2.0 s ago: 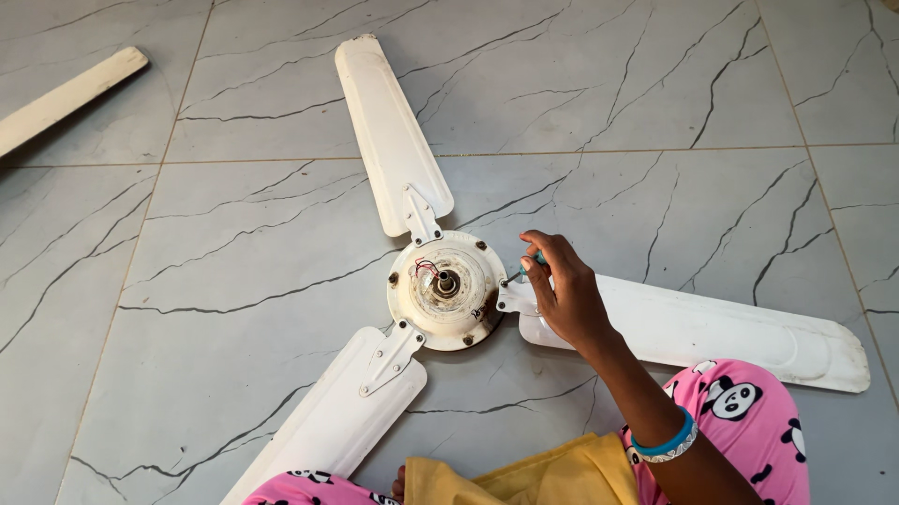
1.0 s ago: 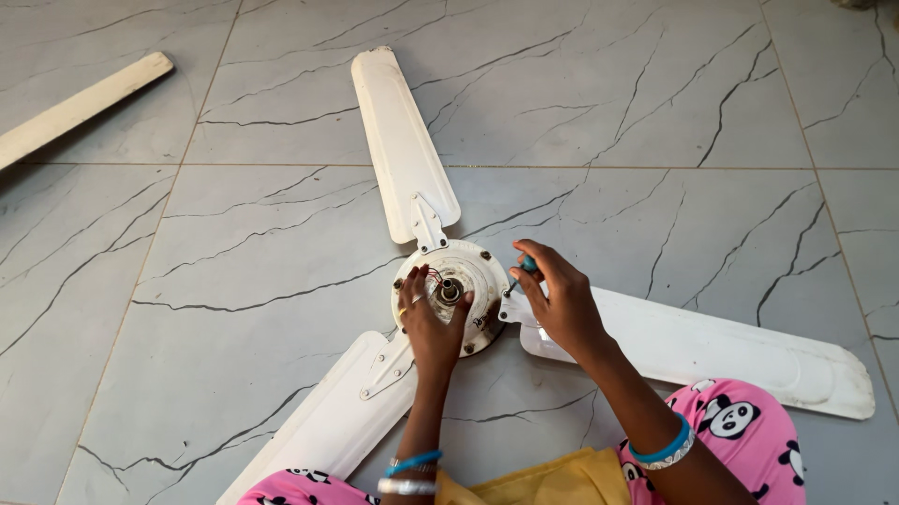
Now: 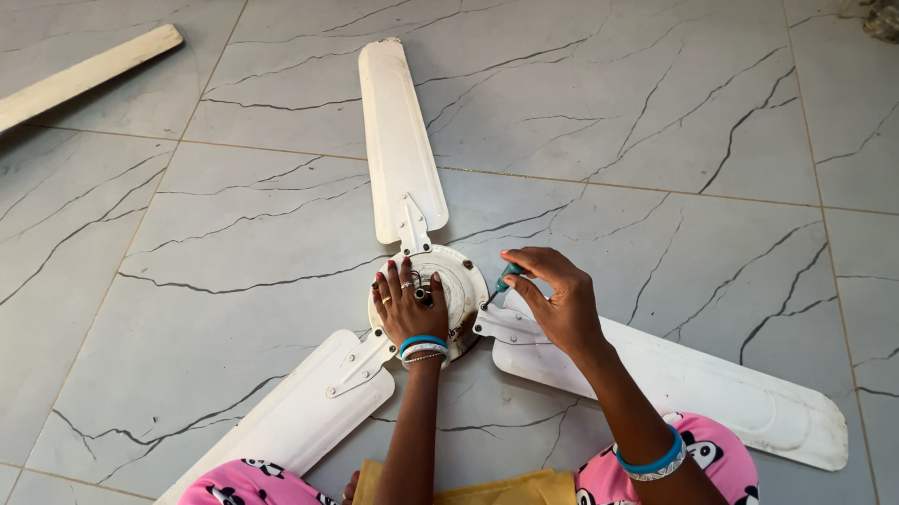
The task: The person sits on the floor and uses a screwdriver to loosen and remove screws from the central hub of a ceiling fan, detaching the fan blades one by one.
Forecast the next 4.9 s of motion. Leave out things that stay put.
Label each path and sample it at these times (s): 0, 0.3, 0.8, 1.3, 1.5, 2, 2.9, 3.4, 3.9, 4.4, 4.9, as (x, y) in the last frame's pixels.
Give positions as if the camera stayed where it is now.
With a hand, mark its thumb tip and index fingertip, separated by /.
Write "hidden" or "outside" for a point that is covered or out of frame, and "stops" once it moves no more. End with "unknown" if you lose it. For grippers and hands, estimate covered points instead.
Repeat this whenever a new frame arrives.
teal-handled screwdriver: (504, 281) (499, 281) (498, 283) (493, 287) (487, 286) (494, 282) (493, 281) (491, 281) (491, 281) (482, 288) (494, 280)
right hand: (505, 282)/(504, 256) (494, 277)/(498, 253) (495, 288)/(496, 265) (493, 297)/(484, 269) (487, 296)/(481, 268) (497, 283)/(493, 262) (495, 284)/(488, 259) (494, 284)/(486, 262) (487, 284)/(485, 259) (480, 295)/(471, 272) (484, 293)/(484, 261)

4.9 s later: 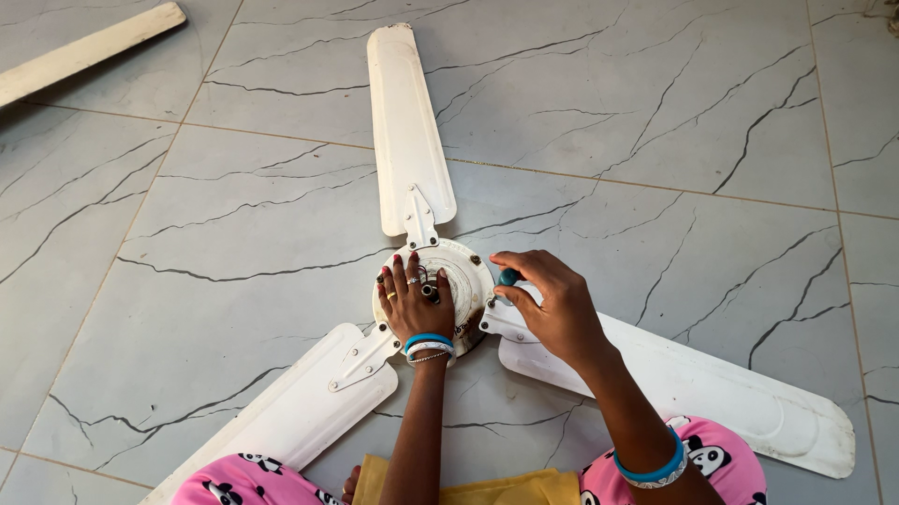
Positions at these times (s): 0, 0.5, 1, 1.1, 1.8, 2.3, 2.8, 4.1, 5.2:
teal-handled screwdriver: (506, 281) (503, 286) (514, 284) (515, 281) (516, 282) (512, 284) (508, 289) (504, 288) (429, 313)
left hand: (441, 272)/(412, 255) (441, 271)/(412, 255) (440, 271)/(411, 254) (440, 271)/(411, 255) (440, 272)/(411, 255) (440, 273)/(411, 254) (439, 274)/(410, 255) (438, 274)/(409, 255) (401, 344)/(364, 299)
right hand: (495, 293)/(496, 261) (509, 287)/(496, 267) (496, 288)/(527, 279) (496, 286)/(515, 268) (504, 283)/(513, 267) (506, 290)/(510, 269) (496, 300)/(498, 278) (500, 295)/(497, 269) (430, 315)/(432, 284)

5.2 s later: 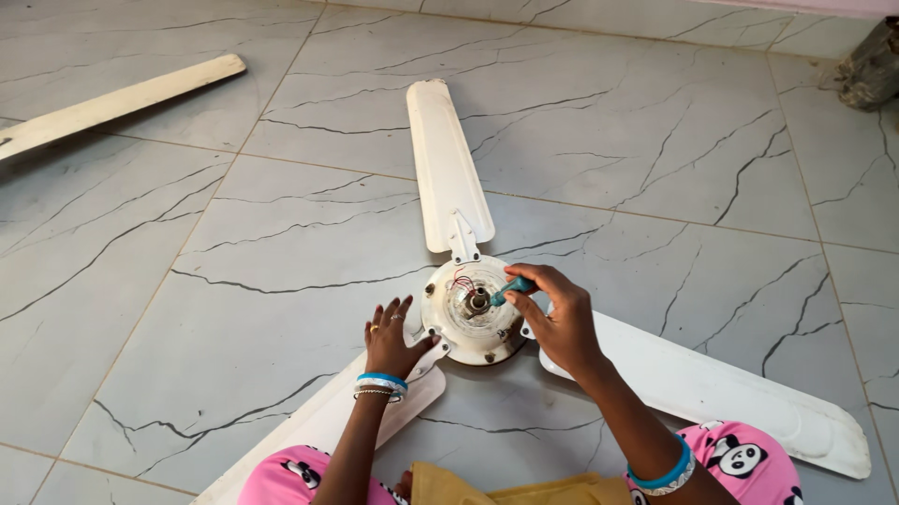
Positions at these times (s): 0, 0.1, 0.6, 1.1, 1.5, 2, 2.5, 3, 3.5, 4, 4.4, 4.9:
teal-handled screwdriver: (504, 293) (482, 298) (455, 303) (458, 300) (457, 299) (452, 292) (457, 295) (452, 304) (456, 302) (455, 300) stops
left hand: (440, 341)/(407, 297) (445, 361)/(407, 310) (443, 363)/(423, 308) (447, 355)/(432, 333) stops
right hand: (505, 295)/(509, 269) (486, 296)/(490, 269) (454, 300)/(459, 276) (457, 297)/(462, 274) (453, 299)/(456, 274) (455, 294)/(449, 270) (461, 301)/(462, 275) (458, 302)/(451, 281) (456, 302)/(456, 278) (452, 301)/(454, 276) (452, 304)/(456, 279) (463, 300)/(462, 273)

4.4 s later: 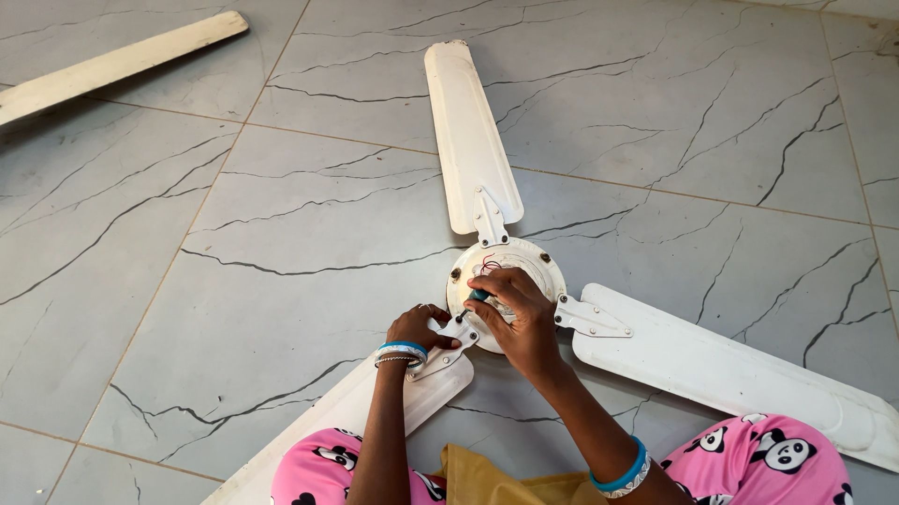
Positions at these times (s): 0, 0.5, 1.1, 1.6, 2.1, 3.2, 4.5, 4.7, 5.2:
teal-handled screwdriver: (475, 299) (476, 294) (479, 293) (490, 300) (495, 307) (492, 307) (481, 310) stops
right hand: (467, 304)/(471, 277) (479, 298)/(478, 271) (485, 296)/(482, 268) (493, 304)/(496, 274) (497, 308)/(500, 279) (494, 313)/(491, 282) (473, 320)/(471, 294) (479, 312)/(472, 292) (484, 308)/(480, 285)

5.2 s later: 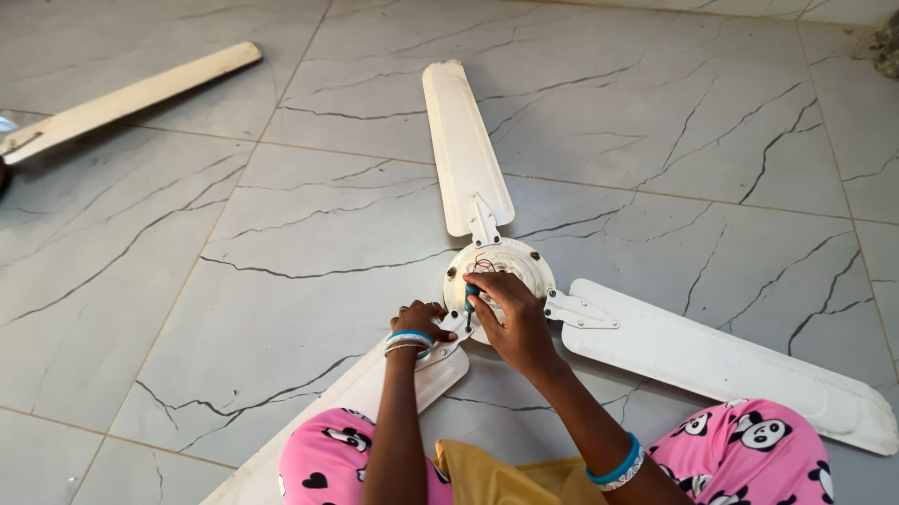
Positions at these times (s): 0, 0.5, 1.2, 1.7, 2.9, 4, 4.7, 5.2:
teal-handled screwdriver: (471, 299) (475, 297) (475, 303) (478, 304) (487, 315) (490, 321) stops
right hand: (471, 301)/(467, 279) (463, 306)/(468, 280) (469, 307)/(469, 283) (465, 310)/(470, 286) (479, 319)/(487, 295) (489, 329)/(495, 303) (487, 331)/(493, 306) (485, 338)/(496, 311)

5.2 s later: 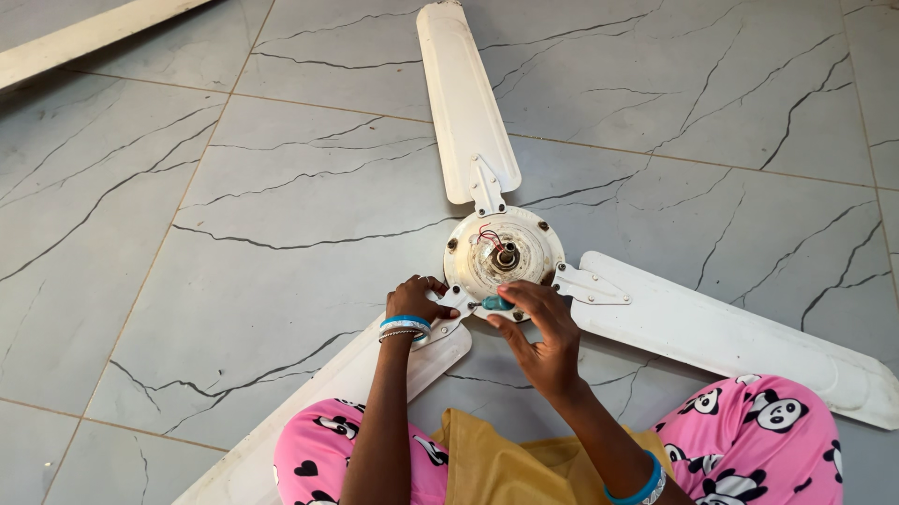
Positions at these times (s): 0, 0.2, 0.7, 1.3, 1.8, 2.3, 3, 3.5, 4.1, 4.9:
right hand: (491, 318)/(504, 290) (489, 318)/(501, 296) (484, 320)/(494, 299) (490, 317)/(500, 294) (496, 316)/(504, 289) (506, 311)/(509, 285) (492, 320)/(499, 292) (505, 312)/(508, 285) (512, 311)/(517, 285) (504, 305)/(514, 282)

